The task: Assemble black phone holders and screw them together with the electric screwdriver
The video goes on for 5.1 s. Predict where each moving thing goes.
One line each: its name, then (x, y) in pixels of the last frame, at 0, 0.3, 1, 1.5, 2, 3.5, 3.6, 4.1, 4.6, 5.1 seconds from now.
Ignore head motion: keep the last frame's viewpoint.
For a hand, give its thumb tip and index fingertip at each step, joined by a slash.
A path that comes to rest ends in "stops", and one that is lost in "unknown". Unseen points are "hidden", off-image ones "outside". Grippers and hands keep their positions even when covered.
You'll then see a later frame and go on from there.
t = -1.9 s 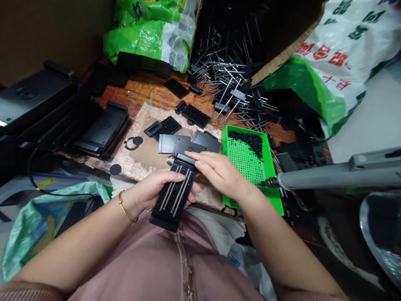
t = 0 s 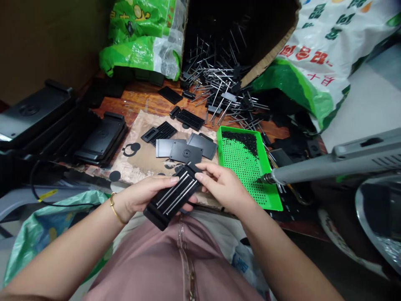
black phone holder body with metal rods: (174, 195) (174, 196) (178, 200) (180, 200) (178, 201) (188, 185) (187, 185) (175, 184) (176, 181) (174, 180)
black cover plate with round emblem: (186, 153) (186, 153) (186, 153) (186, 153) (186, 153) (186, 154) (189, 151) (214, 152) (213, 159) (175, 206)
left hand: (179, 181)/(193, 189) (183, 183)/(194, 190) (195, 191)/(199, 190) (209, 190)/(202, 191) (203, 194)/(199, 192) (181, 189)/(196, 171) (182, 191)/(196, 170) (156, 193)/(163, 173) (162, 189)/(167, 159) (162, 220)/(169, 189)
right hand: (196, 175)/(189, 171) (196, 174)/(190, 171) (193, 169)/(183, 162) (192, 170)/(190, 171) (192, 170)/(183, 163) (195, 164)/(195, 148) (198, 161)/(199, 145) (227, 159)/(202, 161) (222, 175)/(204, 171) (188, 218)/(180, 191)

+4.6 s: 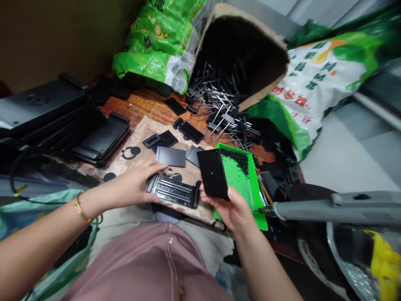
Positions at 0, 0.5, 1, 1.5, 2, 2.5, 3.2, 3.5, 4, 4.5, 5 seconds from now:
black phone holder body with metal rods: (174, 191) (174, 190) (174, 198) (175, 196) (175, 196) (176, 198) (183, 187) (189, 195) (186, 196) (189, 187) (180, 192)
black cover plate with round emblem: (213, 174) (171, 217) (175, 192) (175, 191) (176, 191) (175, 198) (183, 186) (188, 196) (186, 197) (188, 188) (179, 193)
left hand: (159, 197)/(168, 168) (157, 231)/(167, 199) (163, 200)/(172, 177) (162, 201)/(171, 177) (167, 201)/(172, 177) (168, 200)/(171, 184) (179, 194)/(183, 187) (181, 198)/(182, 191) (180, 197)/(183, 193) (180, 189)/(179, 186) (179, 195)/(183, 182)
right hand: (221, 191)/(204, 184) (183, 231)/(178, 202) (184, 206)/(183, 185) (184, 206)/(182, 184) (183, 206)/(181, 184) (187, 199)/(185, 192) (191, 196)/(192, 186) (195, 199)/(195, 188) (194, 199)/(192, 193) (203, 191)/(207, 175) (192, 198)/(190, 193)

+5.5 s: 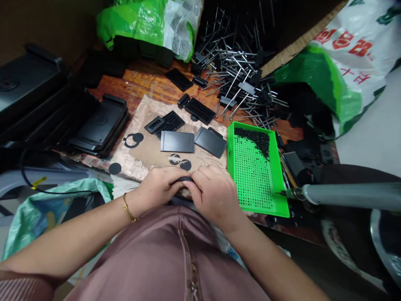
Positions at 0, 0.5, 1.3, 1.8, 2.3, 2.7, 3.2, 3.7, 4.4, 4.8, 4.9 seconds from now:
black phone holder body with metal rods: (184, 180) (185, 178) (189, 178) (197, 178) (205, 183) (210, 188) (212, 187) (214, 187) stops
black cover plate with round emblem: (184, 180) (185, 178) (189, 178) (197, 178) (205, 181) (211, 184) (212, 184) (214, 185) stops
grey electric screwdriver: (351, 196) (351, 196) (351, 196) (351, 196) (351, 196) outside outside outside hidden outside outside
left hand: (185, 180)/(190, 177) (186, 179)/(191, 177) (185, 177)/(189, 172) (199, 164)/(200, 153) (212, 171)/(217, 162) (220, 173)/(227, 169) (221, 176)/(228, 170) (223, 176)/(229, 170) (226, 179)/(230, 180) stops
right hand: (185, 179)/(191, 183) (186, 179)/(192, 182) (194, 180)/(194, 175) (204, 177)/(203, 177) unknown

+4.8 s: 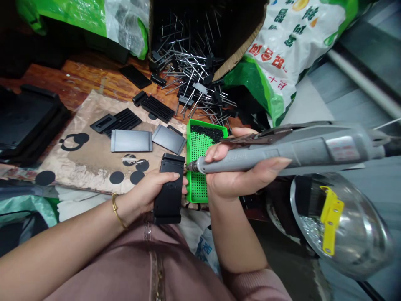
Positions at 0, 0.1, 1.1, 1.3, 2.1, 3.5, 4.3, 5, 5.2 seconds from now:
black phone holder body with metal rods: (169, 189) (169, 189) (168, 186) (169, 186) (169, 186) (169, 191) (169, 191) (171, 182) (171, 178)
black cover plate with round emblem: (169, 187) (169, 187) (168, 185) (169, 184) (169, 184) (169, 190) (169, 190) (171, 181) (171, 176)
grey electric screwdriver: (288, 153) (287, 152) (339, 170) (305, 164) (285, 157) (263, 135) (260, 132) (266, 166) (281, 154)
left hand: (181, 176)/(185, 178) (181, 176)/(185, 177) (179, 175)/(185, 170) (180, 175)/(185, 168) (180, 175)/(185, 168) (180, 180)/(187, 180) (180, 179)/(185, 178) (173, 171)/(178, 172) (178, 180)/(187, 177)
right hand: (281, 156)/(232, 118) (276, 159)/(228, 120) (376, 178)/(291, 136) (318, 163)/(273, 142) (293, 157)/(264, 146) (261, 133)/(198, 120) (248, 139)/(191, 127) unknown

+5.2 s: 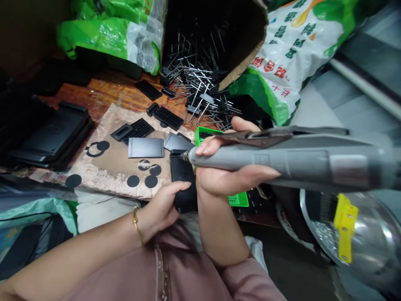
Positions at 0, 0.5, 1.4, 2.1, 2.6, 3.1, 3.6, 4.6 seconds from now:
black phone holder body with metal rods: (184, 181) (178, 168) stops
black cover plate with round emblem: (184, 180) (178, 166) stops
grey electric screwdriver: (288, 159) (315, 167) (298, 162) (307, 178) (293, 178) (288, 176) (286, 181) (310, 168)
left hand: (190, 184)/(198, 180) (190, 175)/(191, 164) (192, 175)/(192, 164) (191, 177)/(195, 168) (190, 178)/(194, 168) (191, 178)/(195, 167) (192, 179)/(195, 170) (189, 175)/(191, 164)
right hand: (271, 173)/(229, 120) (324, 169)/(287, 150) (304, 162)/(277, 149) (319, 191)/(251, 160) (311, 192)/(242, 161) (292, 192)/(235, 159) (289, 203)/(232, 170) (312, 169)/(284, 152)

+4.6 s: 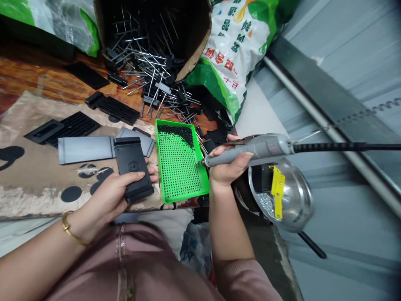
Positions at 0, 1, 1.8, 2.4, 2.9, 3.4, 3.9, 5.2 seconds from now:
black phone holder body with metal rods: (133, 170) (133, 168) (133, 170) (134, 170) (135, 171) (127, 164) (130, 174) (122, 178)
black cover plate with round emblem: (133, 167) (133, 167) (133, 169) (134, 169) (135, 170) (125, 162) (130, 174) (122, 177)
grey electric screwdriver: (249, 151) (240, 178) (193, 170) (190, 180) (196, 173) (264, 156) stops
left hand: (146, 175)/(149, 162) (118, 155)/(148, 161) (118, 155)/(147, 158) (121, 156)/(150, 159) (124, 158)/(146, 159) (114, 157)/(136, 145) (91, 162)/(104, 152) (65, 165)/(83, 158)
right hand: (249, 152)/(229, 140) (271, 194)/(202, 154) (185, 202)/(129, 159) (179, 223)/(124, 181) (182, 194)/(137, 147) (174, 200)/(189, 168) (160, 165)/(159, 151) (166, 163)/(158, 155)

